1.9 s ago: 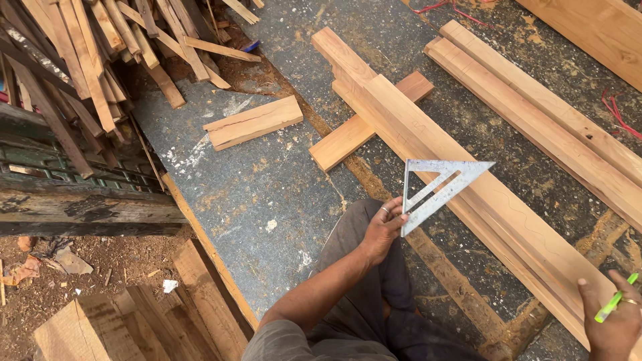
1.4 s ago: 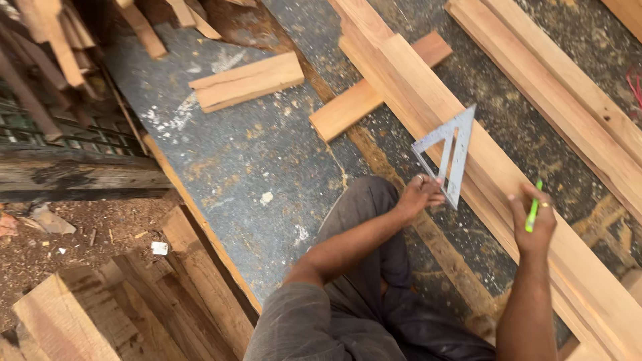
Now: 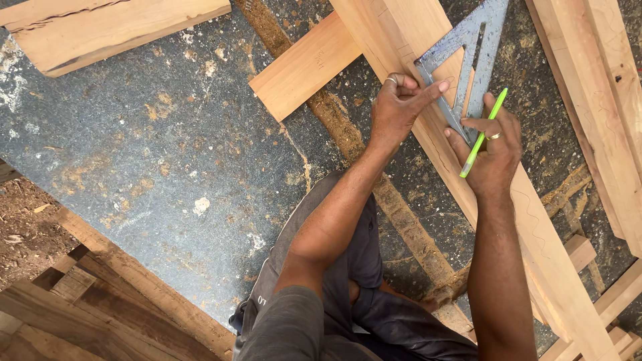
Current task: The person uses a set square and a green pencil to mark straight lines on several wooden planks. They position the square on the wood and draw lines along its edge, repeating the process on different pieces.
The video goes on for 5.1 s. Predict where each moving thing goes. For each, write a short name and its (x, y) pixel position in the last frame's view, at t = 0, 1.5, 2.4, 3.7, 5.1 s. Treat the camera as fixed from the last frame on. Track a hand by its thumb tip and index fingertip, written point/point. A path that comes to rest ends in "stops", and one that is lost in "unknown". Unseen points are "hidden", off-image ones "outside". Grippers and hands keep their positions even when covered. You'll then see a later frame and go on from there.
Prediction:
metal triangular set square: (463, 66) (483, 113) (482, 113) (474, 129) (476, 113)
green pencil: (483, 133) (500, 180) (518, 181) (503, 87) (517, 134)
left hand: (443, 90)/(417, 92) (460, 133)/(440, 125) (461, 133)/(437, 126) (458, 132)/(438, 129) (455, 128)/(438, 130)
right hand: (447, 135)/(467, 125) (463, 177)/(481, 167) (503, 168)/(501, 157) (471, 91)/(466, 97) (496, 113)/(506, 113)

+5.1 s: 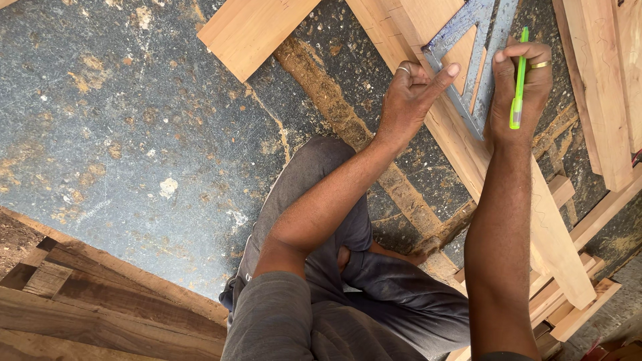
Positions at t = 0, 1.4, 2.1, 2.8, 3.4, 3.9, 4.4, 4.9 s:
metal triangular set square: (471, 55) (465, 68) (474, 55) stops
green pencil: (520, 78) (496, 14) (551, 174) hidden hidden hidden hidden (616, 178)
left hand: (451, 76)/(430, 79) (450, 76)/(430, 80) (440, 73)/(422, 78) (223, 224)/(205, 196) (223, 227)/(208, 193) (226, 218)/(211, 188) (242, 176)/(226, 160) (446, 139)/(415, 110)
right hand: (497, 55)/(508, 54) (466, 22)/(460, 24) (553, 147)/(553, 138) (435, 200)/(432, 198) (365, 80)/(366, 81) (404, 78)/(407, 79) unknown

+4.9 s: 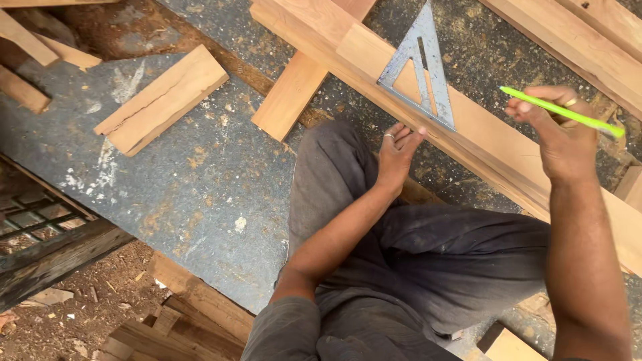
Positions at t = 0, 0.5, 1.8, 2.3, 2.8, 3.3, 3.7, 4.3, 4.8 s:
metal triangular set square: (419, 74) (416, 73) (419, 78) (415, 69) (397, 59) (397, 56) (396, 57) (396, 63) (395, 66)
green pencil: (562, 111) (431, 34) (423, 26) (453, 93) (435, 105) (435, 104) (432, 102) (416, 32) (392, 26)
left hand: (422, 131)/(403, 123) (405, 94)/(395, 94) (407, 94)/(396, 95) (406, 93)/(396, 94) (385, 81)/(388, 89) stops
right hand: (524, 106)/(527, 99) (408, 51)/(408, 53) (399, 43)/(406, 44) (430, 96)/(438, 82) (412, 111)/(423, 101) (409, 110)/(420, 99) (409, 108)/(418, 97) (390, 44)/(392, 46) (374, 41)/(376, 40)

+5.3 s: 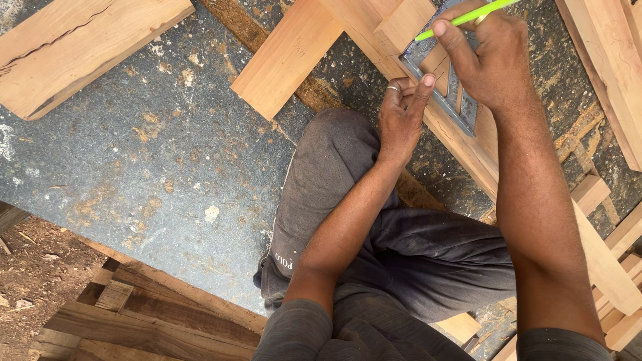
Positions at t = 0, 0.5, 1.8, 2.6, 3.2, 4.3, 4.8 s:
metal triangular set square: (446, 62) (447, 62) (446, 37) (443, 36) (442, 43) (437, 47) (429, 44)
green pencil: (469, 17) (469, 22) (467, 116) (501, 44) outside (449, 16) (611, 191)
left hand: (429, 83)/(420, 86) (429, 82)/(421, 85) (421, 68)/(414, 71) (423, 67)/(413, 73) (421, 69)/(414, 75) (418, 70)/(409, 76) (412, 74)/(403, 83)
right hand: (439, 33)/(439, 30) (441, 29)/(442, 26) (445, 112)/(457, 101) (469, 37)/(461, 33) (424, 11)/(424, 13) (424, 17)/(430, 14) (605, 167)/(595, 164)

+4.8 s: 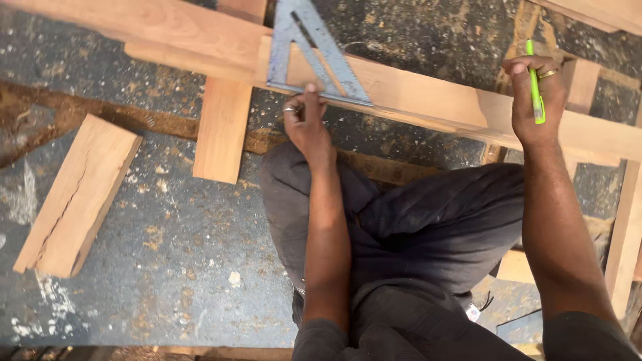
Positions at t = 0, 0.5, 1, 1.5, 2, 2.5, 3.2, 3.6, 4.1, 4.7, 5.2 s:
metal triangular set square: (309, 62) (332, 78) (330, 82) (342, 86) (381, 80) (354, 72) (357, 69) (356, 69) (357, 69) (357, 69) (362, 74)
green pencil: (534, 82) (540, 118) (551, 114) (551, 135) (498, 114) (419, 115) (423, 113) (424, 112) (426, 111) (377, 32) (329, 50)
long pale wooden plank with pencil marks: (471, 110) (485, 117) (512, 129) (498, 130) (484, 130) (462, 126) stops
left hand: (310, 91)/(312, 100) (333, 109)/(330, 103) (329, 115)/(323, 103) (342, 123)/(336, 112) (380, 106)/(379, 117) (355, 104)/(359, 113) (361, 102)/(366, 111) (363, 102)/(366, 111) stops
right hand: (512, 66)/(507, 68) (510, 136)/(529, 104) (532, 114)/(544, 112) (519, 140)/(548, 124) (477, 116)/(485, 109) (393, 124)/(400, 110) (395, 118)/(401, 107) (396, 118)/(402, 108) (397, 117)/(403, 107) (351, 59)/(343, 68) (319, 67)/(330, 73)

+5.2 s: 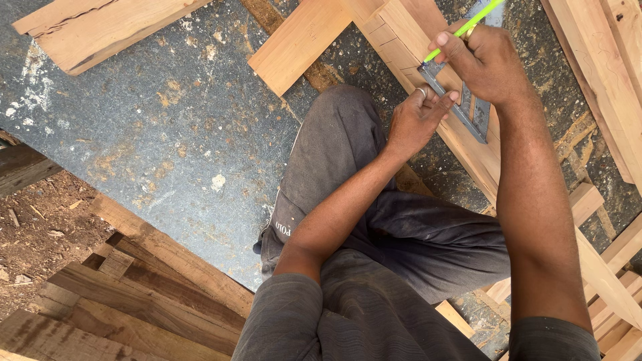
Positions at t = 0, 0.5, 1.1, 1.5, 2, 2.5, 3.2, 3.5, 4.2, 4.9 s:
metal triangular set square: (466, 72) (469, 70) (474, 46) (459, 57) (450, 38) (450, 40) (449, 43) (449, 43) (451, 38) (354, 237)
green pencil: (464, 28) (456, 30) (458, 58) (502, 111) (488, 111) (489, 112) outside (434, 0) (492, 3) (593, 226)
long pale wooden plank with pencil marks: (517, 168) (517, 168) (517, 168) (517, 168) (517, 168) (517, 168) (517, 168) (517, 168) (517, 168) (517, 185)
left hand: (455, 98)/(443, 107) (455, 96)/(444, 107) (453, 98)/(440, 105) (446, 88)/(436, 99) (435, 72)/(427, 84) (434, 71)/(428, 84) (438, 70)/(428, 87) (438, 70)/(428, 87) (433, 78)/(421, 86) (342, 223)/(324, 219)
right hand: (446, 37)/(444, 51) (437, 37)/(439, 47) (436, 61)/(442, 64) (493, 91)/(494, 86) (467, 96)/(472, 87) (468, 94)/(473, 87) (421, 3)/(415, 9) (418, 9)/(415, 14) (443, 19)/(443, 18) (614, 213)/(610, 204)

